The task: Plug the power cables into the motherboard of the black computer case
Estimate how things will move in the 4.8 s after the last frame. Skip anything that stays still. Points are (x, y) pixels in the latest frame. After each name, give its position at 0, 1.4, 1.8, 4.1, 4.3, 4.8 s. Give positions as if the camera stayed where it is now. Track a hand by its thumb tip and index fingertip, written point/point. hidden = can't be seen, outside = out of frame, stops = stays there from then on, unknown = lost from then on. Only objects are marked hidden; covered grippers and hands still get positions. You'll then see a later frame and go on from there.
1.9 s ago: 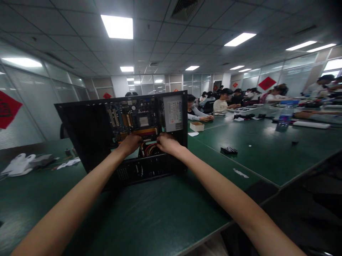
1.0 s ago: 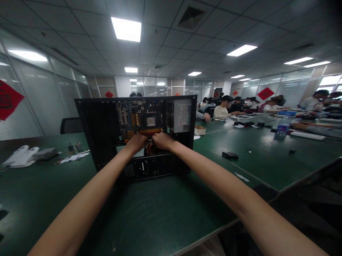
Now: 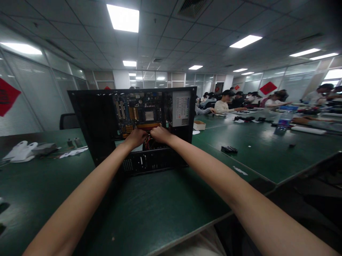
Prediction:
black computer case: (139, 131) (139, 131) (142, 132) hidden hidden (110, 143)
multicolored power cable bundle: (148, 140) (151, 142) (155, 134) stops
left hand: (146, 136)/(148, 138) (144, 135)/(146, 137) (139, 149)/(135, 157) unknown
right hand: (155, 136)/(152, 136) (157, 135)/(157, 136) (175, 149)/(179, 150) unknown

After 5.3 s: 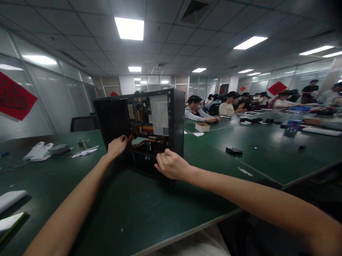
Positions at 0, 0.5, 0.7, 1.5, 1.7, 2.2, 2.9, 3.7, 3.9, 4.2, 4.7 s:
black computer case: (143, 135) (151, 128) (151, 129) (153, 132) stops
multicolored power cable bundle: (145, 142) (145, 142) (145, 142) (159, 141) (159, 141) (158, 137) (156, 140) stops
left hand: (127, 138)/(127, 141) (149, 139)/(142, 145) (150, 140)/(142, 145) (140, 148)/(143, 144) (142, 148)/(143, 148) (147, 139)/(144, 139) (147, 131)/(146, 139) (145, 128)/(143, 132) (144, 127)/(143, 132) (146, 129)/(144, 135) (146, 130)/(143, 136)
right hand: (154, 166)/(160, 162) (177, 143)/(179, 143) (175, 143)/(179, 143) (180, 143)/(185, 147) (180, 143)/(185, 147) (180, 143)/(185, 147) (167, 128)/(166, 130) (169, 125)/(169, 128) stops

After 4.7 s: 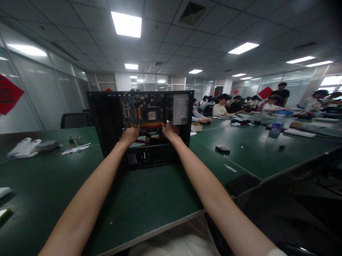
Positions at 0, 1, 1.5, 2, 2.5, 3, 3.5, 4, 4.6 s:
multicolored power cable bundle: (149, 138) (149, 138) (149, 138) (146, 134) (156, 130) (160, 134) (159, 134) (161, 132) (152, 136)
left hand: (139, 128)/(137, 134) (139, 129)/(137, 134) (140, 127)/(138, 137) (138, 117)/(137, 129) (145, 145)/(152, 128) (146, 151)/(146, 151) (155, 136)/(159, 123) (154, 126)/(157, 122) (147, 131)/(149, 129)
right hand: (163, 125)/(164, 128) (163, 127)/(164, 128) (162, 127)/(162, 128) (133, 137)/(134, 138) (154, 131)/(158, 140) (162, 131)/(162, 139) (158, 133)/(159, 141) (166, 127)/(161, 129) (157, 128)/(153, 128)

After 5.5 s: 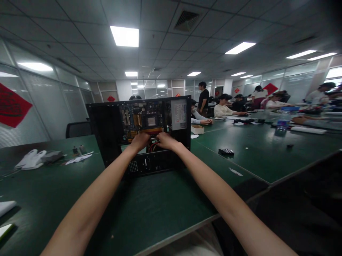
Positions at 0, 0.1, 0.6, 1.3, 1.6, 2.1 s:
right hand: (158, 144)/(158, 142) (158, 144)/(158, 142) (154, 141)/(152, 138) stops

